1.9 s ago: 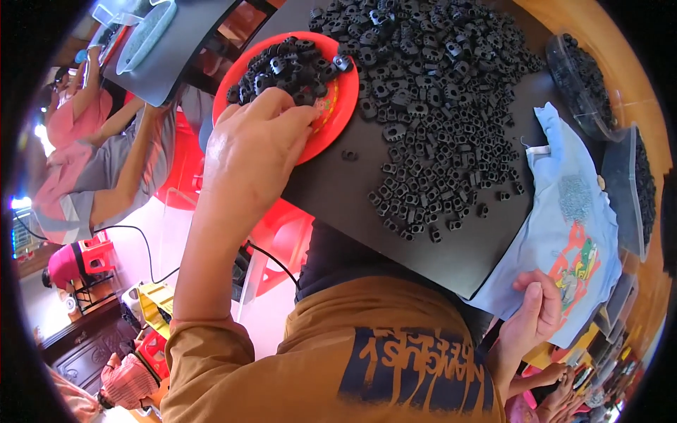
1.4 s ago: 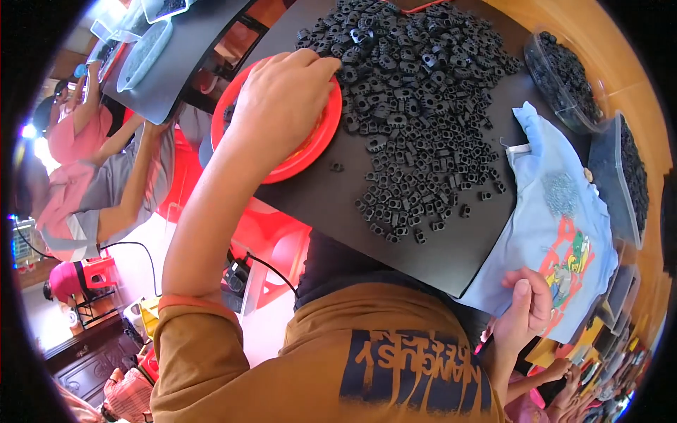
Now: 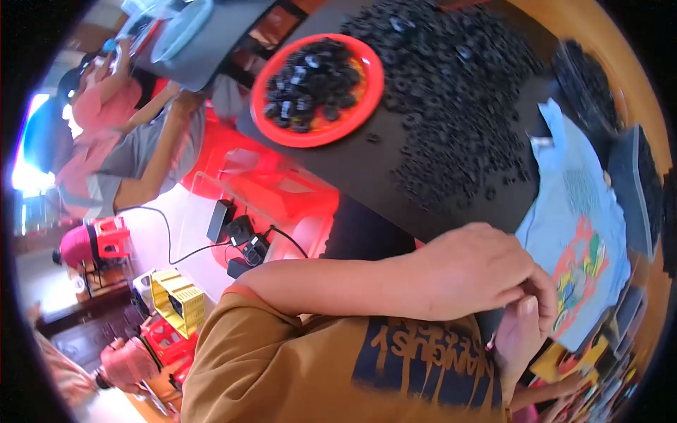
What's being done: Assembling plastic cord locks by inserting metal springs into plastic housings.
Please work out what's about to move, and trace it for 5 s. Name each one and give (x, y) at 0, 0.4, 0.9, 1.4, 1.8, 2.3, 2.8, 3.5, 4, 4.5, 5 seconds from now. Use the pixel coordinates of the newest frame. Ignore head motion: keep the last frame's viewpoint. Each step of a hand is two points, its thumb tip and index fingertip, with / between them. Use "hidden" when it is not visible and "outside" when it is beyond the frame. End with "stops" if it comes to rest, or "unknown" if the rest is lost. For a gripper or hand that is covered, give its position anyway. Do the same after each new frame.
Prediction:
black cord lock housing: hidden (527, 271) (542, 273) (531, 266) (522, 273) (517, 291) (536, 280) (524, 279) (523, 274) (532, 269) (532, 270)
small metal spring: hidden hidden hidden hidden hidden hidden (565, 223) (542, 252) (522, 273) (531, 267) (531, 268)
black cord lock plunger: hidden (512, 197) (512, 197) (512, 197) (512, 197) (512, 197) (512, 197) (512, 197) (512, 197) (520, 206) (528, 215)
left hand: (513, 295)/(522, 278) (510, 269)/(525, 257) (504, 270)/(521, 264) (498, 187)/(509, 176) (513, 191)/(523, 180) (553, 225)/(564, 221) (555, 214)/(564, 216) (511, 272)/(528, 269) (492, 239)/(521, 228) (495, 186)/(507, 184) (500, 209)/(517, 203)
right hand: (528, 303)/(528, 265) (517, 292)/(532, 258) (532, 281)/(542, 258) (516, 272)/(531, 254) (510, 280)/(530, 257) (506, 294)/(528, 272) (521, 285)/(546, 266) (508, 283)/(529, 262) (505, 283)/(524, 260) (515, 278)/(535, 258) (518, 278)/(536, 263)

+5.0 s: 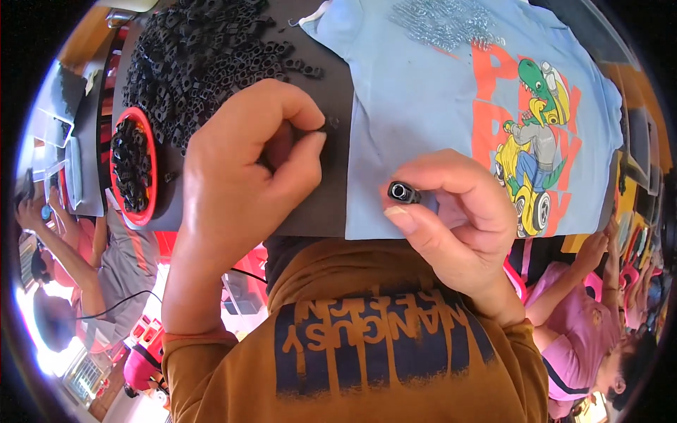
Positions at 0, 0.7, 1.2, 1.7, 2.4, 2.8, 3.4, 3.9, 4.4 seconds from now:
black cord lock housing: (403, 192) (399, 197) (397, 195) (405, 192) (399, 194) (390, 203) (418, 194) (415, 196) hidden
black cord lock plunger: (317, 129) (387, 192) (387, 180) (385, 184) (383, 190) (381, 193) hidden hidden hidden
left hand: (302, 143)/(306, 121) (357, 201)/(381, 174) (358, 189)/(378, 161) (365, 184)/(389, 168) (360, 197)/(360, 180) (347, 206)/(350, 190) (376, 202)/(409, 165) (396, 204)/(421, 167) unknown
right hand: (387, 215)/(400, 181) (386, 217)/(396, 187) (386, 210)/(395, 193) (399, 214)/(398, 188) (397, 216)/(390, 183) (394, 224)/(387, 195) (407, 212)/(407, 189) (413, 212)/(402, 187) (409, 199)/(400, 167)

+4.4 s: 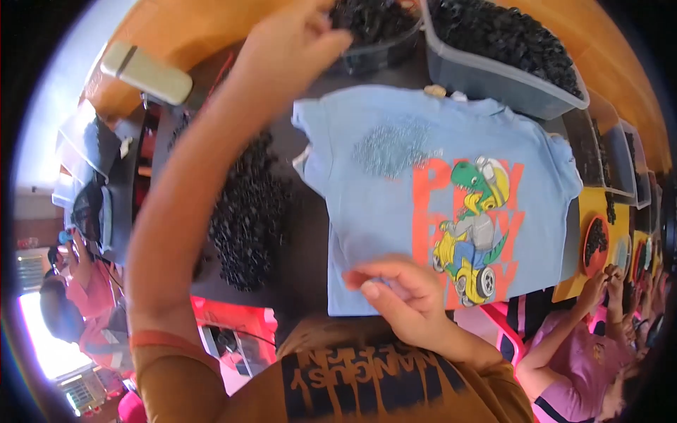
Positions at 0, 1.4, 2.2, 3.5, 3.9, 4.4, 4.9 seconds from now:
black cord lock housing: hidden (330, 348) (245, 280) (310, 301) (350, 287) (358, 297) (364, 287)
left hand: (351, 42)/(332, 9) (321, 350)/(317, 337) (236, 290)/(247, 267) (300, 309)/(294, 289) (343, 297)/(339, 276) (342, 164)/(339, 154) (348, 160)/(348, 149)
right hand: (364, 291)/(357, 270) (365, 298)/(357, 282) (370, 288)/(371, 270) (350, 304)/(347, 277) (353, 303)/(350, 274) (363, 304)/(360, 283) (367, 297)/(364, 269)

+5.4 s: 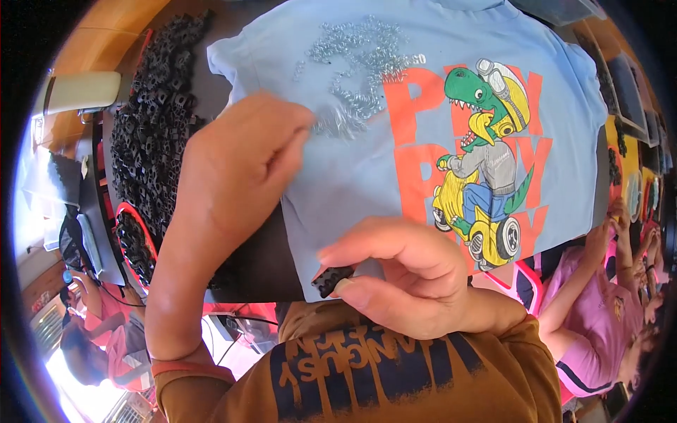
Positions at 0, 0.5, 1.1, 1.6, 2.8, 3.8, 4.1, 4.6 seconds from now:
black cord lock housing: (333, 280) (337, 272) (343, 257) (334, 272) (333, 277) (354, 270) hidden hidden
small metal spring: hidden (294, 128) (319, 268) hidden (327, 276) hidden hidden hidden
left hand: (293, 135)/(298, 122) (277, 143)/(274, 130) (289, 282)/(286, 270) (295, 290)/(291, 280) (274, 297)/(264, 269) (327, 285)/(317, 281) (347, 296)/(329, 282) (364, 292)/(349, 270)
right hand: (347, 290)/(324, 256) (349, 291)/(335, 255) (353, 277)/(351, 239) (339, 290)/(323, 254) (335, 288)/(318, 266) (368, 273)/(365, 251) (386, 250)/(381, 230) (400, 239)/(394, 214)

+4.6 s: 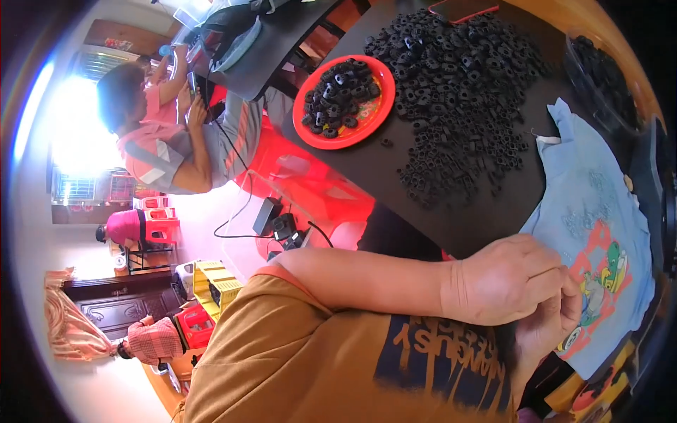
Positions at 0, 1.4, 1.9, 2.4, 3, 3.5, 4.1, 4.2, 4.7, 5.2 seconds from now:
black cord lock housing: hidden hidden hidden hidden hidden hidden hidden (372, 91) (454, 159) (538, 267)
left hand: (541, 297)/(559, 279) (602, 90)/(590, 62) (434, 181)/(451, 169) (475, 220)/(495, 203) (459, 150)/(470, 139) (481, 184)/(491, 164) (371, 100)/(373, 90) (370, 97)/(370, 88) (368, 84)/(367, 80) (532, 265)/(534, 252)
right hand: (551, 289)/(556, 275) (529, 280)/(532, 265) (527, 279)/(532, 262) (526, 279)/(531, 265) (524, 278)/(531, 262) (531, 278)/(536, 264) (534, 276)/(538, 263) (533, 276)/(537, 262) (518, 272)/(525, 258) (520, 281)/(543, 256)

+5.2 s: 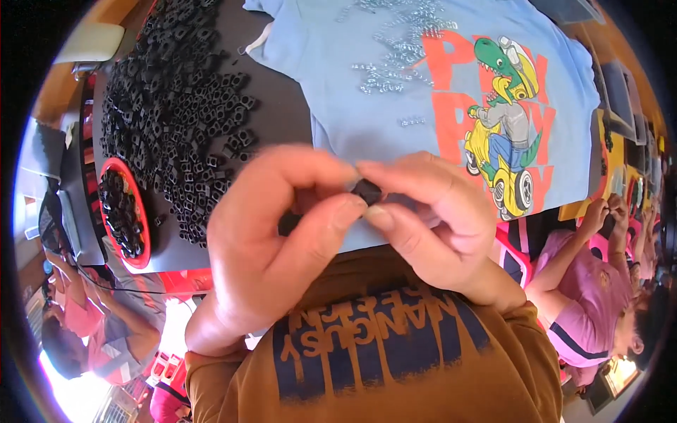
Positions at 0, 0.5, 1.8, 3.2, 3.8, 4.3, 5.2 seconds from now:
black cord lock housing: (367, 191) (441, 185) (435, 184) (340, 206) (339, 211) (336, 214) (332, 213)
small metal spring: hidden hidden hidden (343, 205) (339, 210) (334, 214) (330, 213)
left hand: (345, 206)/(338, 183) (353, 134)/(361, 117) (391, 202)/(398, 186) (231, 204)/(217, 186) (253, 188)/(247, 165) (259, 191)/(255, 170) (260, 194)/(259, 168)
right hand: (367, 221)/(358, 174) (447, 202)/(440, 125) (429, 214)/(441, 170) (337, 234)/(337, 196) (334, 238)/(325, 200) (330, 239)/(318, 203) (331, 233)/(316, 203)

